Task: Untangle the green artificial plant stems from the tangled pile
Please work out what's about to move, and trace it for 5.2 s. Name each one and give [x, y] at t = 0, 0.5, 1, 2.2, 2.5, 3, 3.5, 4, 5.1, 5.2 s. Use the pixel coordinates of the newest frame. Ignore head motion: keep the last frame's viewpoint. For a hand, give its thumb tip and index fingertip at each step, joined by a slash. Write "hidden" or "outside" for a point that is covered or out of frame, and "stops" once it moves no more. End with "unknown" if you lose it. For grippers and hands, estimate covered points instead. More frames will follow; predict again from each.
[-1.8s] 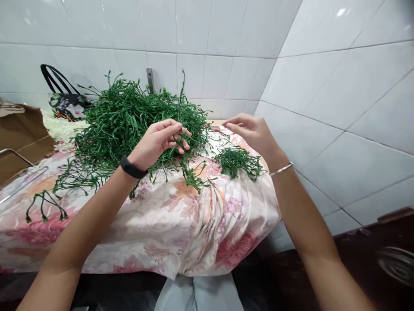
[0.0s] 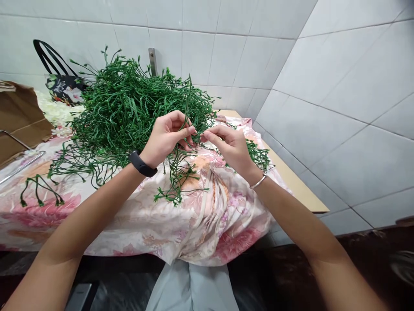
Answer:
bunch of green artificial plant stems: [179, 161] [179, 162] [178, 164] [181, 164] [180, 164] [180, 165] [177, 147] [179, 161] [171, 152] [172, 155]
left hand: [203, 129]/[192, 128] [206, 130]/[190, 130] [200, 131]/[188, 131] [199, 136]/[189, 137] [198, 130]/[187, 133] [200, 132]/[189, 133] [180, 104]/[167, 109] [199, 128]/[185, 130] [191, 118]/[182, 122] [196, 123]/[189, 129]
right hand: [207, 134]/[203, 139] [201, 143]/[204, 133] [205, 141]/[201, 131] [191, 145]/[201, 148] [196, 144]/[197, 150] [196, 140]/[197, 150] [209, 131]/[208, 142] [236, 130]/[249, 140] [233, 126]/[236, 136] [239, 130]/[242, 138]

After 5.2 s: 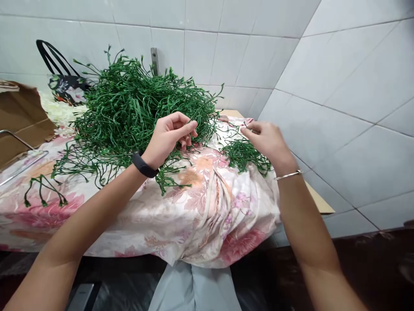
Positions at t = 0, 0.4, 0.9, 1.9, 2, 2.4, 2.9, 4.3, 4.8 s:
bunch of green artificial plant stems: [176, 155] [175, 157] [188, 154] [228, 168] [229, 169] [219, 153] [183, 135] [181, 136] [215, 142]
left hand: [200, 123]/[193, 129] [196, 123]/[196, 129] [209, 138]/[217, 139] [225, 185]/[230, 170] [224, 185]/[228, 173] [216, 147]/[213, 145] [187, 116]/[181, 112] [178, 109]/[173, 109] [164, 95]/[169, 107]
right hand: [242, 130]/[245, 138] [234, 125]/[236, 121] [209, 143]/[204, 146] [242, 116]/[229, 118] [243, 115]/[230, 117] [255, 110]/[238, 108] [275, 107]/[258, 109] [227, 148]/[222, 122] [240, 126]/[238, 118]

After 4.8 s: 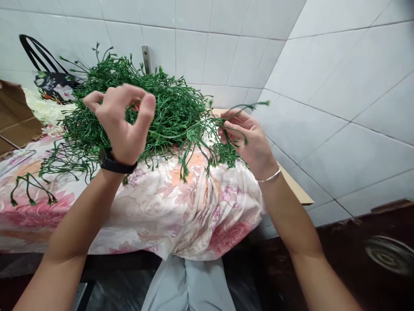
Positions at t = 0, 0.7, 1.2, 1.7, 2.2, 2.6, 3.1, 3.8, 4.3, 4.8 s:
bunch of green artificial plant stems: [202, 138] [203, 165] [198, 163] [195, 159] [184, 157] [186, 164] [186, 160] [183, 146] [182, 161] [180, 166]
left hand: [149, 92]/[156, 105] [184, 104]/[203, 127] [197, 143]/[199, 141] [194, 135]/[193, 134] [195, 132]/[200, 125] [205, 149]/[208, 134] [198, 142]/[199, 139] [189, 133]/[192, 132] [201, 143]/[199, 139] [195, 147]/[191, 151]
right hand: [225, 122]/[223, 115] [211, 145]/[200, 128] [216, 131]/[212, 121] [230, 119]/[226, 116] [235, 113]/[226, 118] [210, 143]/[211, 144] [211, 145]/[215, 144] [210, 144]/[213, 142] [207, 143]/[205, 136] [198, 148]/[197, 150]

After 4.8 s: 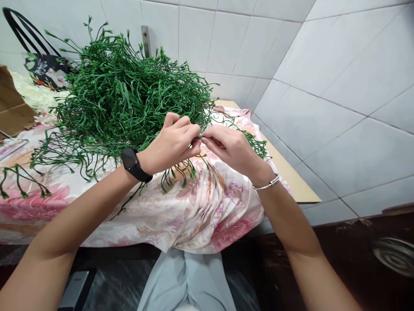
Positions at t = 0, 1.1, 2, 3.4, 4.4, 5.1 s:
bunch of green artificial plant stems: [183, 161] [187, 161] [195, 145] [189, 147] [189, 146] [188, 141]
left hand: [200, 140]/[196, 145] [204, 148]/[208, 131] [208, 144]/[214, 126] [205, 139]/[204, 139] [203, 130]/[201, 131] [194, 114]/[192, 116]
right hand: [203, 141]/[201, 143] [211, 144]/[210, 144] [222, 127]/[219, 136] [216, 133]/[210, 130] [216, 138]/[221, 136] [231, 118]/[228, 116]

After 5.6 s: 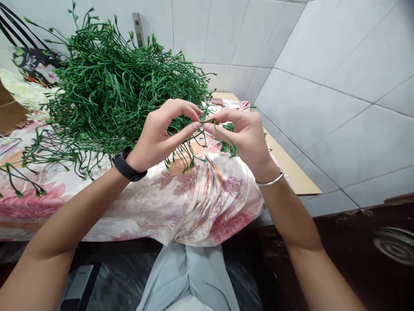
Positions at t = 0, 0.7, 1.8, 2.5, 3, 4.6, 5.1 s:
bunch of green artificial plant stems: [191, 143] [188, 141] [186, 144] [184, 142] [191, 138] [178, 135] [180, 136]
left hand: [198, 124]/[200, 124] [196, 124]/[198, 119] [192, 130]/[200, 131] [197, 128]/[190, 133] [201, 122]/[191, 138] [194, 119]/[206, 107] [192, 124]/[194, 80]
right hand: [206, 126]/[205, 126] [205, 130]/[206, 126] [197, 133]/[208, 141] [199, 133]/[219, 143] [202, 123]/[214, 139] unknown

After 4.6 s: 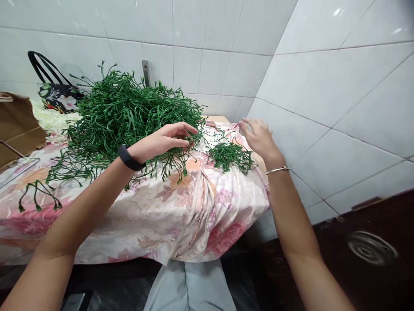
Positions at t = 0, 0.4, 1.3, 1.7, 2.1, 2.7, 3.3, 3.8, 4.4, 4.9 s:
bunch of green artificial plant stems: [178, 155] [180, 157] [181, 157] [179, 152] [187, 157] [183, 164] [180, 164] [168, 160] [172, 158] [175, 158]
left hand: [190, 144]/[199, 135] [189, 147]/[190, 116] [189, 143]/[186, 140] [187, 139]/[183, 137] [195, 148]/[187, 130] [191, 149]/[190, 147] [193, 151]/[192, 152] [180, 141]/[179, 147] [185, 138]/[188, 138] [191, 147]/[193, 139]

